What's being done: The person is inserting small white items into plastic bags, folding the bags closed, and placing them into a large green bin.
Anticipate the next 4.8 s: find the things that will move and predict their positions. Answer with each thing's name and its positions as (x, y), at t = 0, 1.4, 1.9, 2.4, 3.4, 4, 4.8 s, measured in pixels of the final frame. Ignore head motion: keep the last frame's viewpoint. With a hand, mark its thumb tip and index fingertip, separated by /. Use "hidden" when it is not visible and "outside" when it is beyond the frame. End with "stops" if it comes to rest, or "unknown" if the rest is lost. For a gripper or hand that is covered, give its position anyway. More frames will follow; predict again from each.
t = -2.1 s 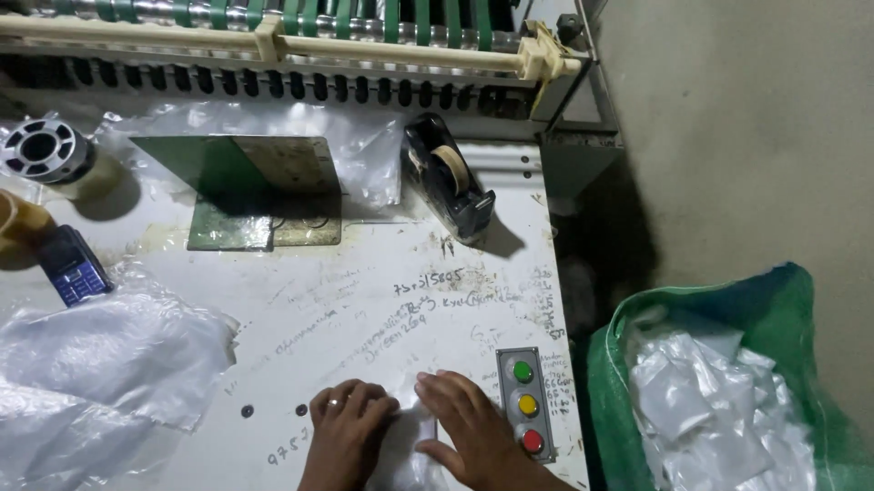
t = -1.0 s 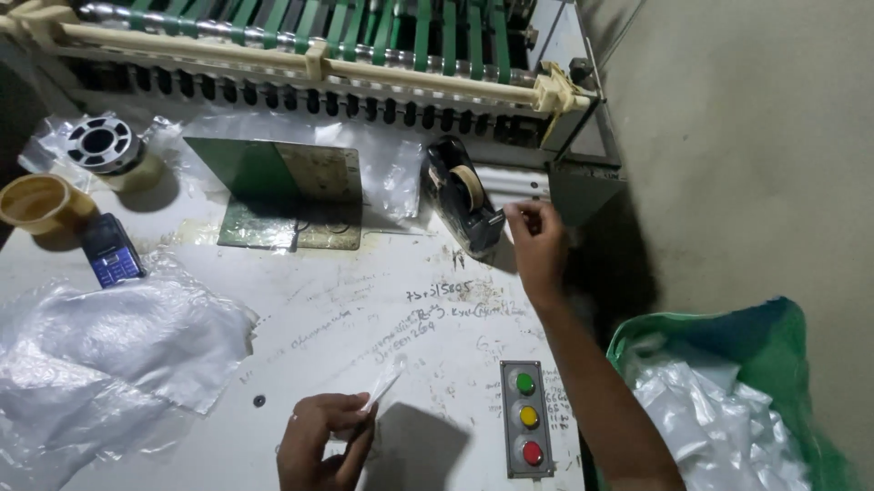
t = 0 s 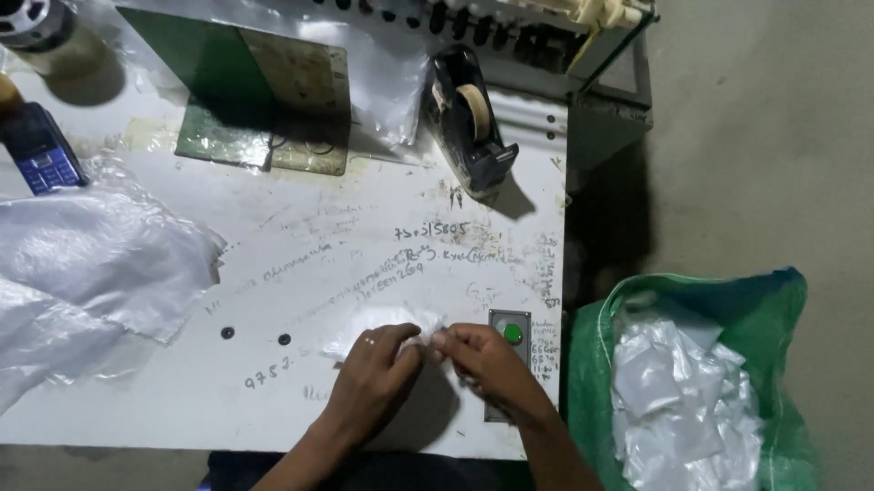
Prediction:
stack of small white plastic bags: (384, 93) (384, 93) (386, 89) (430, 202) (438, 464) (398, 447) (441, 400)
stack of small white plastic bags: hidden hidden hidden (102, 32) (344, 295) stops
left hand: (415, 354)/(412, 358) (206, 149)/(241, 154) unknown
right hand: (433, 338)/(441, 362) (416, 286)/(423, 250) (391, 63)/(389, 72) (431, 228)/(477, 202) (467, 420)/(469, 383) (424, 429)/(421, 414) (415, 427)/(427, 392)

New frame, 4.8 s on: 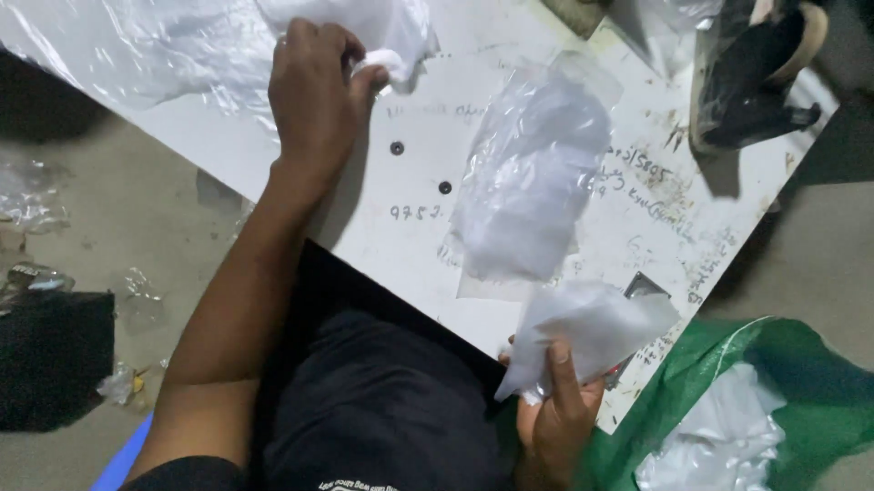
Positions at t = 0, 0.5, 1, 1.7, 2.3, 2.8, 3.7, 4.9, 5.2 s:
stack of small white plastic bags: (587, 334) (555, 339) (544, 343) (447, 335) (428, 338) (417, 324) (353, 223) (417, 191) (434, 195)
clear plastic wrapper bag: hidden (402, 94) (421, 71) (417, 285) (397, 282) (405, 262) (362, 221) (410, 222) (417, 230)
left hand: (383, 71)/(354, 55) (414, 127)/(391, 127) (456, 170)/(419, 122) (437, 254)/(440, 291) (390, 241)/(419, 276) (411, 243)/(389, 275) (440, 280)/(431, 272) (404, 205)/(411, 171) (404, 215)/(405, 210)
right hand: (560, 346)/(572, 318) (542, 346)/(569, 319) (534, 350)/(564, 320) (450, 330)/(469, 304) (438, 330)/(453, 318) (425, 330)/(436, 312) (423, 299)/(405, 307) (402, 302)/(389, 256) (413, 256)/(457, 173)

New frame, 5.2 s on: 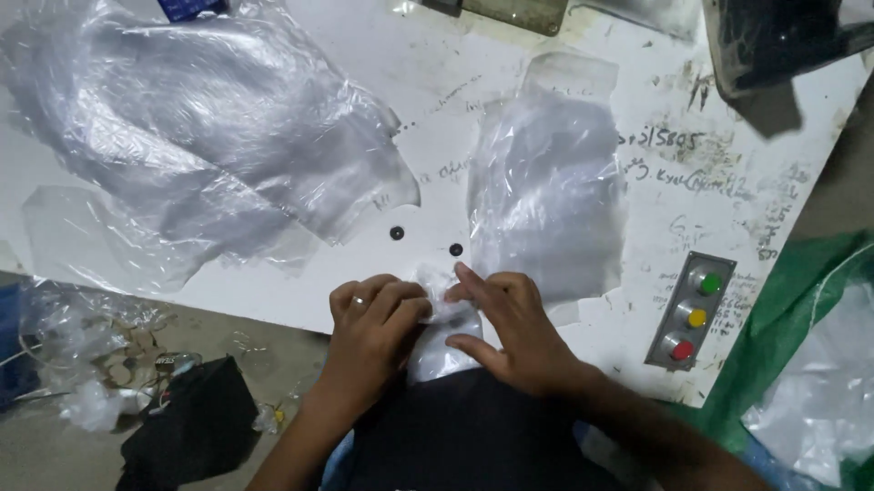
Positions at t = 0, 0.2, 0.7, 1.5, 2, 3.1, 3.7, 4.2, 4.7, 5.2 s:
stack of small white plastic bags: (442, 327) (438, 333) (439, 333) (462, 323) (475, 310) (614, 329) hidden hidden hidden hidden
stack of small white plastic bags: (549, 191) (549, 191) (549, 191) (549, 191) (549, 191) (549, 191) (537, 208) (540, 400) (519, 390) (574, 278)
clear plastic wrapper bag: (442, 327) (438, 333) (439, 333) (462, 323) (475, 310) (614, 329) hidden hidden hidden hidden
left hand: (427, 314)/(425, 311) (416, 315)/(413, 305) (421, 302)/(402, 290) (453, 351)/(442, 363) (474, 348)/(465, 360) (503, 317)/(496, 321) (570, 215)/(486, 166) (528, 401)/(543, 400) (523, 424)/(508, 350) (551, 327)/(520, 276)
right hand: (448, 344)/(460, 269) (448, 317)/(445, 292) (441, 298)/(445, 283) unknown

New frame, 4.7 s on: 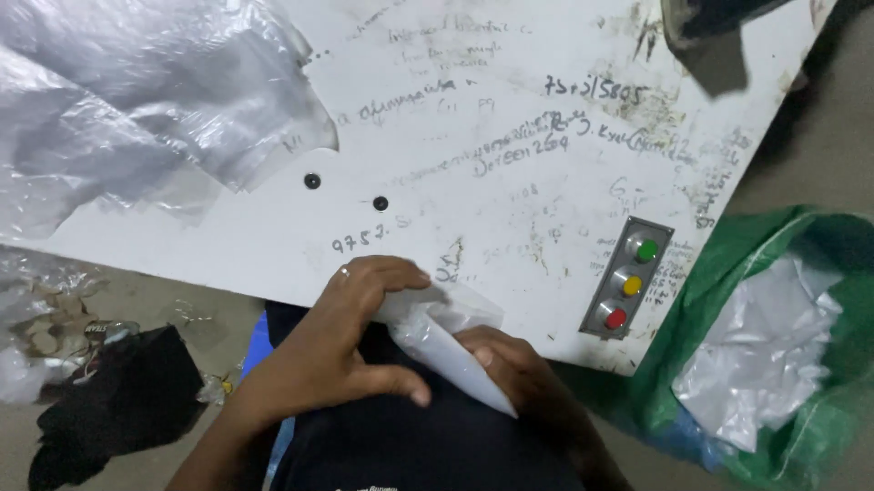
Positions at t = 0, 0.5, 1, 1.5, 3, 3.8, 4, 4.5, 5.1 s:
stack of small white plastic bags: (451, 348) (512, 234) (531, 248) (534, 254) (454, 219) (460, 212) (488, 223) (549, 200) (502, 201)
clear plastic wrapper bag: hidden hidden (253, 97) (246, 91) (464, 201) (492, 221) (518, 230) (574, 204) (521, 202)
left hand: (436, 377)/(430, 301) (474, 275)/(447, 219) (316, 152)/(299, 150) (304, 150)/(286, 160) (485, 236)/(483, 239) (547, 303)/(538, 290) (579, 333)/(573, 316) (532, 249)/(545, 218) (498, 183)/(506, 147)
right hand: (480, 347)/(446, 339) (512, 274)/(531, 256) (504, 263)/(529, 214) (506, 269)/(547, 218) (479, 288)/(476, 244) (493, 291)/(482, 292) (506, 307)/(488, 291) (620, 222)/(603, 204) (486, 262)/(516, 213)

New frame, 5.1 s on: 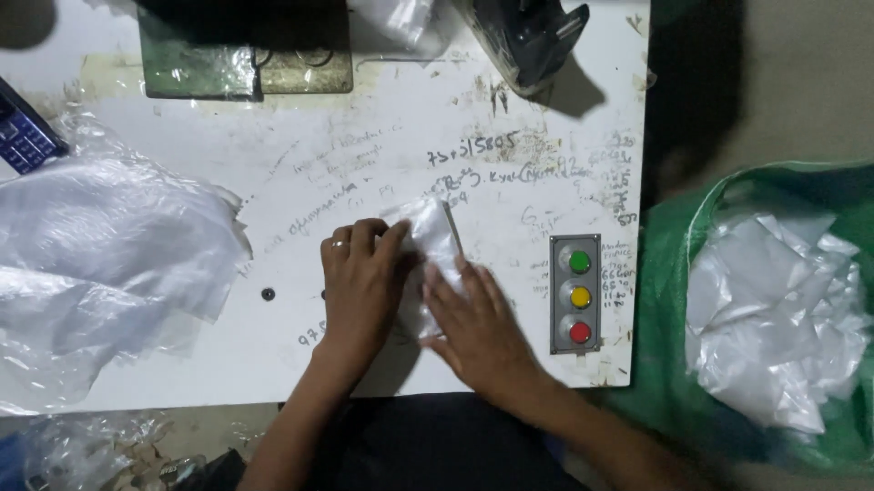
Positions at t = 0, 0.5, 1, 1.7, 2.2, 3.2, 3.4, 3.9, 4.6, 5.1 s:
stack of small white plastic bags: (426, 266) (436, 334) (446, 336) (439, 278) (457, 338) (365, 279) (365, 274) (376, 268) (420, 258) (476, 308)
clear plastic wrapper bag: (426, 266) (436, 334) (446, 336) (439, 278) (457, 338) (365, 279) (365, 274) (376, 268) (420, 258) (476, 308)
left hand: (416, 253)/(408, 225) (410, 313)/(411, 303) (438, 308)/(433, 288) (427, 263)/(405, 233) (448, 310)/(438, 307) (380, 314)/(376, 322) (382, 308)/(380, 317) (394, 310)/(390, 316) (453, 296)/(450, 301) (464, 312)/(449, 277)
right hand: (428, 322)/(428, 275) (443, 336)/(438, 303) (468, 319)/(466, 291) (442, 345)/(461, 300) (469, 315)/(471, 296) outside/(576, 17) outside (574, 58)/(576, 76) (466, 279)/(470, 300) (472, 310)/(485, 296)

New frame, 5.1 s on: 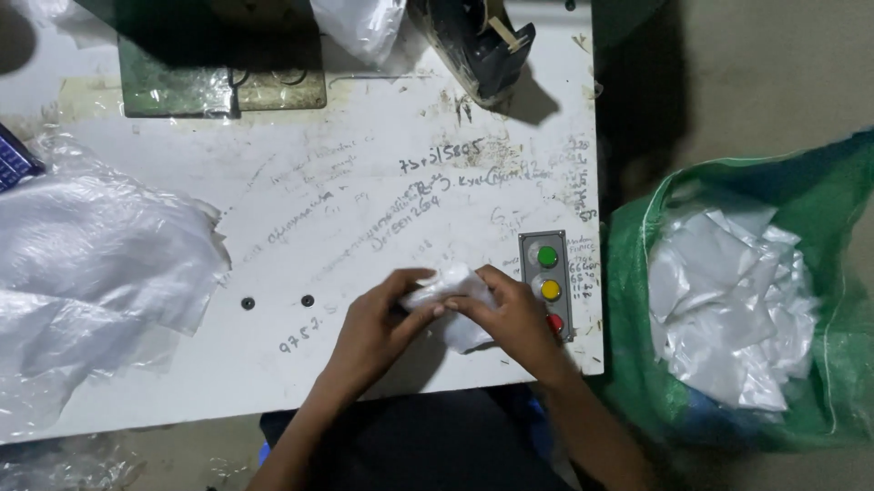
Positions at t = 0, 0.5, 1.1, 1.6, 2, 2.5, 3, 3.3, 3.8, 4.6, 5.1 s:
stack of small white plastic bags: (361, 27) (361, 27) (361, 27) (361, 27) outside (443, 164) (448, 209) stops
stack of small white plastic bags: hidden hidden hidden hidden outside (57, 87) (308, 214) stops
strip of tan tape: hidden hidden hidden hidden hidden hidden hidden (502, 18) (577, 142) (198, 416) hidden
left hand: (441, 306)/(426, 275) (261, 181)/(275, 184) (12, 19)/(31, 49) outside/(18, 47) outside (55, 103)/outside (287, 192)/(220, 150) (361, 315)/(339, 286) (443, 319)/(437, 290) (133, 464)/(151, 477) outside
right hand: (449, 305)/(461, 292) (670, 303)/(692, 292) (488, 249)/(517, 206) (517, 330)/(540, 308) outside (459, 201)/(491, 186) (544, 192)/(563, 160) (518, 2)/(537, 27) (633, 216)/(619, 234) (337, 422)/(338, 419) (346, 410)/(349, 409)

